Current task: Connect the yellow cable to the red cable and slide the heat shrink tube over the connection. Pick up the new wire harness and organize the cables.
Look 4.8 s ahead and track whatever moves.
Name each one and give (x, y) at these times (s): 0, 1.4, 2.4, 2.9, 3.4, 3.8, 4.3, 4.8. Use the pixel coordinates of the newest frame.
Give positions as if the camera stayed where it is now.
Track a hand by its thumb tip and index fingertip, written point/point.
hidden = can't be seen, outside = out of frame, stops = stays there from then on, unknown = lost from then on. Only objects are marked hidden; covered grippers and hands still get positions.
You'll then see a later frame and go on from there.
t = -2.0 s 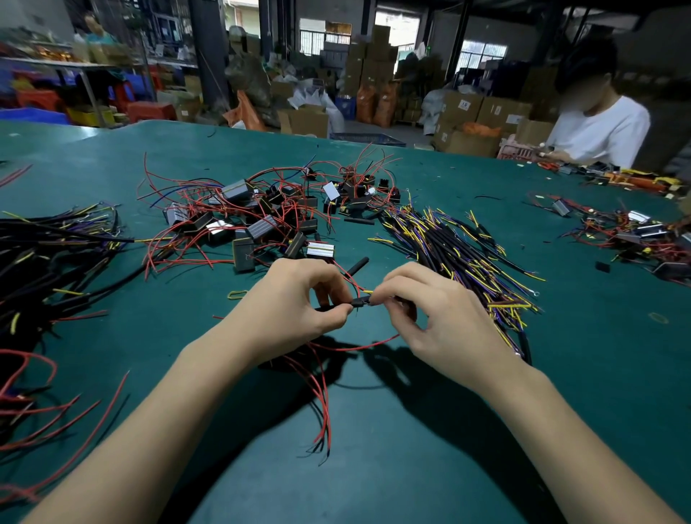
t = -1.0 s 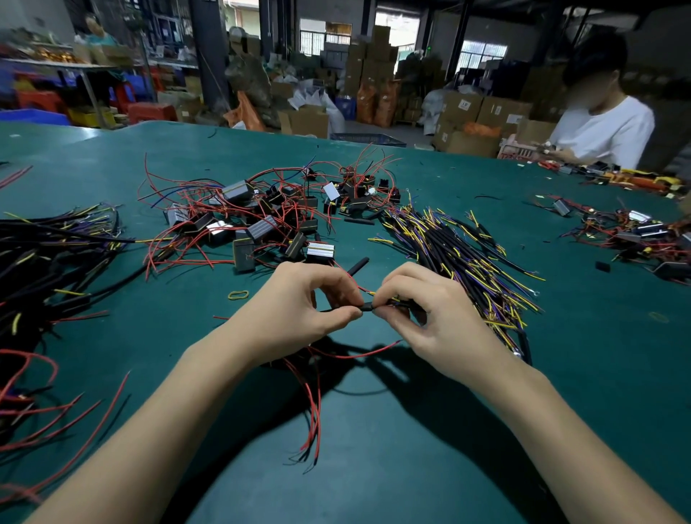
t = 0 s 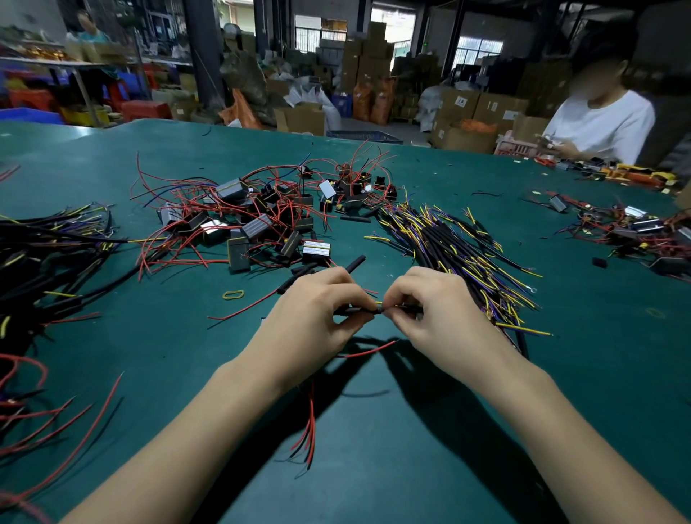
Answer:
wire harness with metal modules, red leads and black cable: (315, 362) (284, 355) (15, 306) outside outside stops
small metal module with red and black wires: (315, 251) (315, 251) (315, 251) (315, 251) (315, 251) (315, 251) (327, 243) (337, 282)
small metal module with red and black wires: hidden hidden hidden hidden hidden hidden (314, 146) (377, 298)
left hand: (371, 313)/(378, 309) (361, 323)/(349, 263) (44, 323)/(65, 297) (135, 333)/(139, 321) (303, 269)/(295, 262) (286, 250)/(279, 283) (274, 242)/(278, 244) (281, 272)/(300, 260)
right hand: (390, 309)/(383, 314) (385, 304)/(374, 282) (150, 252)/(138, 252) (166, 292)/(139, 291) (334, 181)/(323, 172) (293, 208)/(304, 205) (359, 67)/(354, 87) (386, 219)/(378, 236)

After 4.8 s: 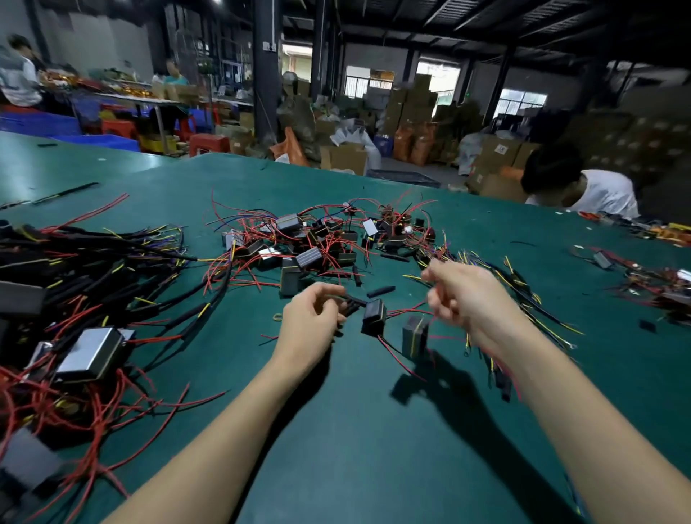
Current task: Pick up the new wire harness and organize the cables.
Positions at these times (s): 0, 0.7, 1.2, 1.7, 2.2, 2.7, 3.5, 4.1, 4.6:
small metal module with red and black wires: (374, 317) (374, 307) (366, 318) (357, 331) (352, 340) (374, 358) (333, 372) (359, 391) (358, 388)
small metal module with red and black wires: (415, 337) (382, 420) (367, 362) (387, 300) (368, 310) (378, 312) (379, 291) (381, 335) (379, 329)
left hand: (326, 302)/(344, 293) (384, 329)/(388, 334) (393, 319)/(396, 307) (357, 274)/(370, 280) (344, 274)/(348, 279) (338, 267)/(339, 290) (339, 270)/(352, 280) (363, 294)/(374, 299) (366, 293)/(371, 300)
right hand: (428, 265)/(420, 279) (390, 355)/(410, 368) (387, 287)/(389, 317) (439, 277)/(429, 298) (415, 302)/(402, 300) (408, 278)/(410, 282) (370, 310)/(388, 298) (401, 331)/(396, 319) (451, 274)/(445, 279)

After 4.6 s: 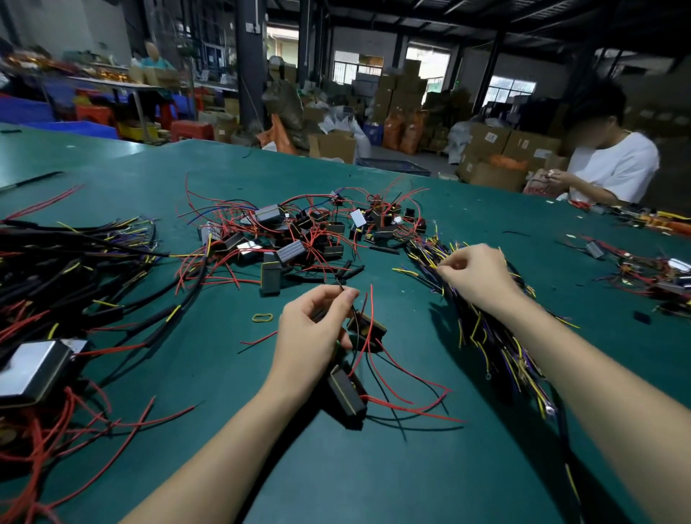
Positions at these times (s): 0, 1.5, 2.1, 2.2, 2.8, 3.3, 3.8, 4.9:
small metal module with red and black wires: (345, 391) (348, 415) (348, 414) (348, 414) (351, 415) (351, 414) (350, 413) (345, 414)
black heat shrink tube: hidden (414, 262) (411, 267) (409, 269) (396, 278) (406, 278) (403, 276) (399, 284)
left hand: (353, 292)/(358, 299) (372, 303)/(378, 303) (365, 300)/(368, 301) (363, 300)/(368, 301) (371, 300)/(373, 297) (375, 303)/(378, 296) (374, 301)/(377, 296) (384, 311)/(359, 294)
right hand: (443, 268)/(437, 273) (405, 260)/(412, 264) (403, 264)/(414, 271) (402, 266)/(413, 271) (391, 276)/(399, 275) (401, 272)/(417, 277) (397, 271)/(416, 280) (388, 287)/(405, 288)

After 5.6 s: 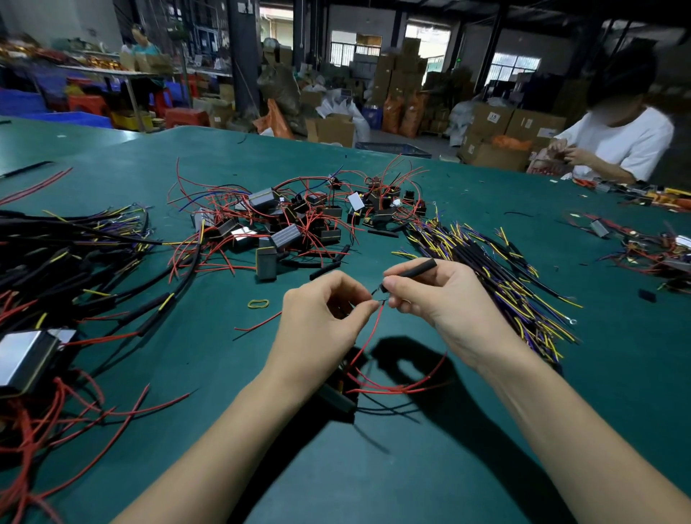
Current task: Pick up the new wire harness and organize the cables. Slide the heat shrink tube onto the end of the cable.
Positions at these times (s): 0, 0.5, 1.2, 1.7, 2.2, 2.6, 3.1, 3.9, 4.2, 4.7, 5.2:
black heat shrink tube: (409, 273) (410, 268) (402, 285) (416, 273) (416, 286) (428, 262) (418, 257) (406, 266) (406, 269) (411, 265) (411, 266)
left hand: (377, 301)/(371, 304) (363, 284)/(370, 293) (362, 279)/(370, 291) (367, 282)/(375, 286) (368, 285)/(376, 295) (366, 285)/(371, 289) (360, 281)/(365, 284) (367, 283)/(374, 287) stops
right hand: (384, 284)/(384, 279) (396, 263)/(392, 268) (369, 285)/(375, 272) (381, 276)/(380, 284) (381, 287)/(375, 281) (388, 271)/(386, 271) (415, 239)/(395, 255) (401, 250)/(384, 264) (400, 258)/(391, 268) (406, 256)/(395, 265) (405, 256)/(396, 264)

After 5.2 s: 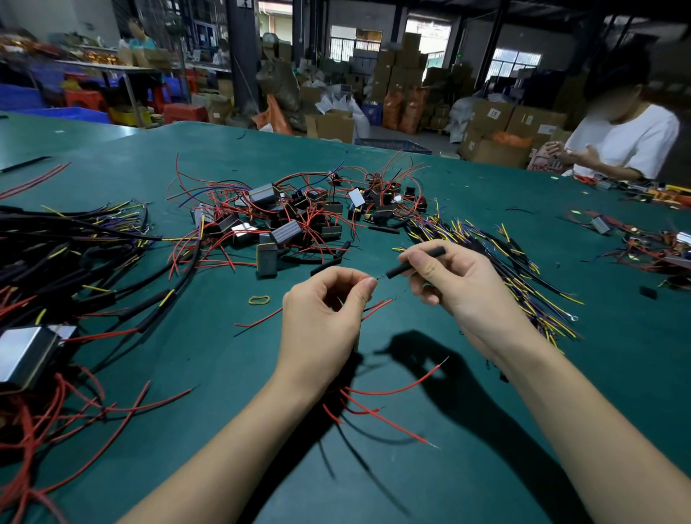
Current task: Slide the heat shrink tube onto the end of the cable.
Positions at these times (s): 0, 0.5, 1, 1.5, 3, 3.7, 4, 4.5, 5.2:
small metal module with red and black wires: hidden hidden (329, 372) (322, 383) (298, 398) (317, 366) (308, 371) (304, 374) (308, 361)
small metal module with red and black wires: hidden hidden (357, 351) (369, 354) (351, 354) (348, 326) (336, 333) (330, 333) (337, 315)
black heat shrink tube: (415, 263) (404, 275) (389, 292) (384, 306) (359, 308) (347, 293) (346, 288) (343, 280) (340, 269)
left hand: (372, 278)/(376, 288) (386, 296)/(359, 282) (370, 313)/(368, 312) (375, 320)/(370, 324) (358, 317)/(348, 322) (365, 266)/(371, 264) (352, 273)/(351, 282) (346, 275)/(345, 282) (367, 285)/(356, 276)
right hand: (408, 252)/(399, 261) (387, 274)/(384, 281) (378, 295)/(374, 298) (386, 293)/(381, 279) (362, 301)/(361, 304) (364, 246)/(365, 257) (356, 248)/(355, 257) (345, 261)/(349, 266) (351, 237)/(355, 248)

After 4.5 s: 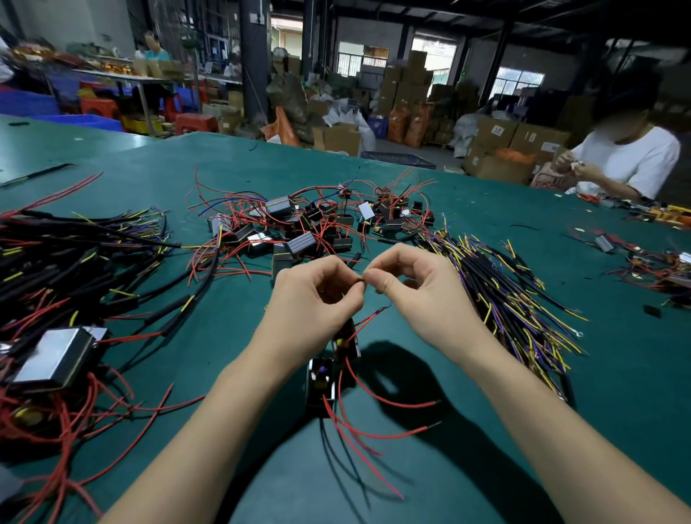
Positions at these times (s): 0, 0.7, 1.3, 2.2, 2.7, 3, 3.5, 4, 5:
small metal module with red and black wires: (321, 380) (324, 368) (344, 351) hidden hidden hidden (304, 334) (319, 349) (324, 355)
small metal module with red and black wires: (347, 341) (353, 325) (355, 319) hidden hidden hidden (324, 329) (336, 332) (341, 340)
black heat shrink tube: (360, 291) (356, 281) (382, 293) (375, 318) (376, 335) (370, 325) (352, 306) (367, 315) (374, 321)
black heat shrink tube: (339, 276) (339, 276) (339, 276) (339, 276) (357, 259) (368, 248) (388, 228) (406, 274) (427, 280)
left hand: (362, 287)/(361, 294) (383, 297)/(370, 288) (346, 261)/(363, 284) (368, 303)/(378, 327) (372, 306)/(373, 328) (365, 296)/(377, 316) (337, 276)/(357, 289) (362, 286)/(377, 297) (370, 292)/(374, 295)
right hand: (361, 273)/(366, 278) (367, 250)/(371, 262) (404, 276)/(411, 295) (384, 311)/(384, 326) (329, 282)/(322, 282) (336, 283)/(324, 288) (388, 233)/(380, 229) (373, 283)/(374, 280) (400, 282)/(391, 290)

